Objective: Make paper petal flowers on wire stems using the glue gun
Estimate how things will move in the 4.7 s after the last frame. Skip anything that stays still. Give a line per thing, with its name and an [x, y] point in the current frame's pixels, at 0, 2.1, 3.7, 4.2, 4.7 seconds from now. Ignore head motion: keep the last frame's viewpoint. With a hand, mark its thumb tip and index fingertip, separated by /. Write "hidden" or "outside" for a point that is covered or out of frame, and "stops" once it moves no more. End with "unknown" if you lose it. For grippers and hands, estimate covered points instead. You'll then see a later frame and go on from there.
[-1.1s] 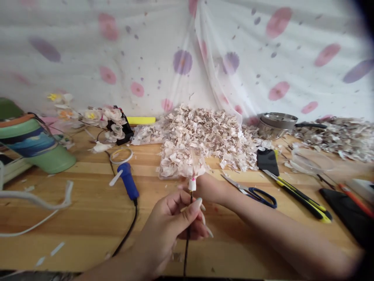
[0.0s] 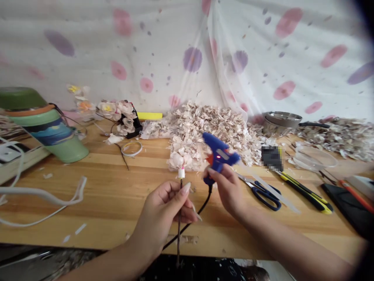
paper flower on wire stem: [182, 172] [194, 170] hidden [200, 174] [201, 177]
blue hot glue gun: [218, 155] [223, 190] [143, 166] stops
left hand: [194, 186]/[186, 200] [198, 176]/[196, 187] unknown
right hand: [207, 167]/[203, 171] [214, 199]/[214, 200] [144, 179]/[152, 159] [202, 150]/[200, 152] [196, 149]/[192, 150]

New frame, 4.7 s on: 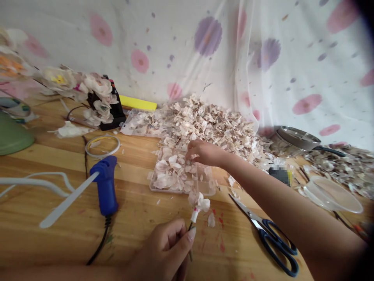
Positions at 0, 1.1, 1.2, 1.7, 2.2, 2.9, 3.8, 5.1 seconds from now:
paper flower on wire stem: [195, 214] [194, 213] [194, 213] [194, 213] [194, 213] [193, 213] [181, 195] [183, 198]
pale paper petal: hidden hidden hidden hidden hidden [190, 156] [197, 236] [215, 192]
left hand: [198, 225]/[187, 252] [197, 223]/[187, 249] [197, 224]/[187, 250] [197, 225]/[187, 250] [197, 223]/[187, 250] [197, 223]/[187, 249] [195, 227]/[180, 235] [190, 221]/[179, 241]
right hand: [193, 160]/[187, 160] [186, 164]/[188, 159] [185, 165]/[189, 160] [191, 159]/[191, 162] [192, 163]/[192, 164] [192, 161]/[194, 163] [198, 242]/[199, 240] [216, 194]/[221, 208]

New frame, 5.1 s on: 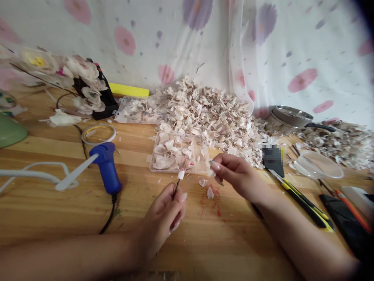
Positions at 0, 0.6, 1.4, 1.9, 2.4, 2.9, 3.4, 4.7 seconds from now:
paper flower on wire stem: [181, 173] [192, 182] [191, 186] stops
pale paper petal: [209, 164] [213, 163] [198, 175] [194, 176] [195, 176] hidden hidden hidden
left hand: [188, 190]/[179, 208] [195, 192]/[187, 212] [194, 197]/[186, 217] [192, 200]/[185, 218] [192, 199]/[184, 218] [192, 197]/[185, 217] [192, 196]/[185, 216] [193, 200]/[186, 219]
right hand: [210, 165]/[216, 178] [213, 159]/[220, 172] [202, 178]/[204, 185] [200, 176]/[201, 182] [201, 174]/[202, 178] [214, 174]/[211, 174] [209, 185]/[199, 181] [207, 190]/[197, 185]

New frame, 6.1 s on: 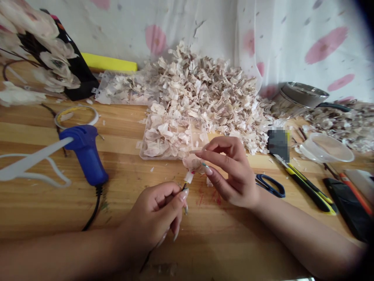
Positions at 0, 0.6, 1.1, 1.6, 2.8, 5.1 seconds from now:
paper flower on wire stem: [189, 176] [190, 176] [190, 176] [189, 175] [190, 177] [176, 178]
left hand: [193, 191]/[182, 212] [191, 192]/[183, 211] [190, 190]/[182, 210] [190, 191]/[183, 210] [191, 192]/[184, 210] [186, 206]/[188, 216]
right hand: [207, 169]/[195, 158] [207, 158]/[204, 153] [201, 160]/[205, 162] [206, 155]/[207, 152] [212, 182]/[199, 177] [210, 186]/[206, 188]

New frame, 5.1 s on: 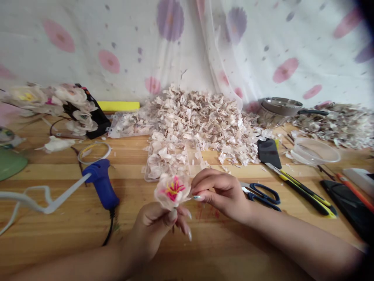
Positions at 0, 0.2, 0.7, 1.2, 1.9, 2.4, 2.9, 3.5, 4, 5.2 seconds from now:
paper flower on wire stem: [172, 195] [183, 193] [187, 192] [188, 193] [180, 184] [175, 182] [177, 182] [177, 182] [177, 182] [173, 183]
left hand: [180, 216]/[185, 227] [186, 211]/[189, 224] [195, 207]/[190, 222] [195, 209]/[189, 228] [188, 195]/[183, 213] [187, 193]/[180, 208] stops
right hand: [195, 197]/[192, 199] [190, 196]/[184, 197] [182, 200]/[178, 208] [182, 190]/[180, 210] [181, 216]/[183, 200] [194, 191]/[190, 200] [193, 193]/[206, 208] [188, 193]/[191, 199] [188, 191]/[200, 198] [203, 163]/[211, 180]

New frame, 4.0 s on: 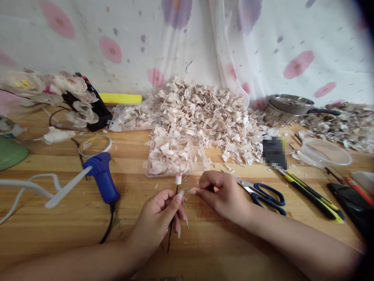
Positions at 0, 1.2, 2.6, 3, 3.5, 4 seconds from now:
right hand: [191, 189]/[203, 196] [208, 161]/[216, 178] [214, 208]/[207, 207] [211, 193]/[195, 197] [196, 190]/[181, 182] [188, 179]/[182, 182]

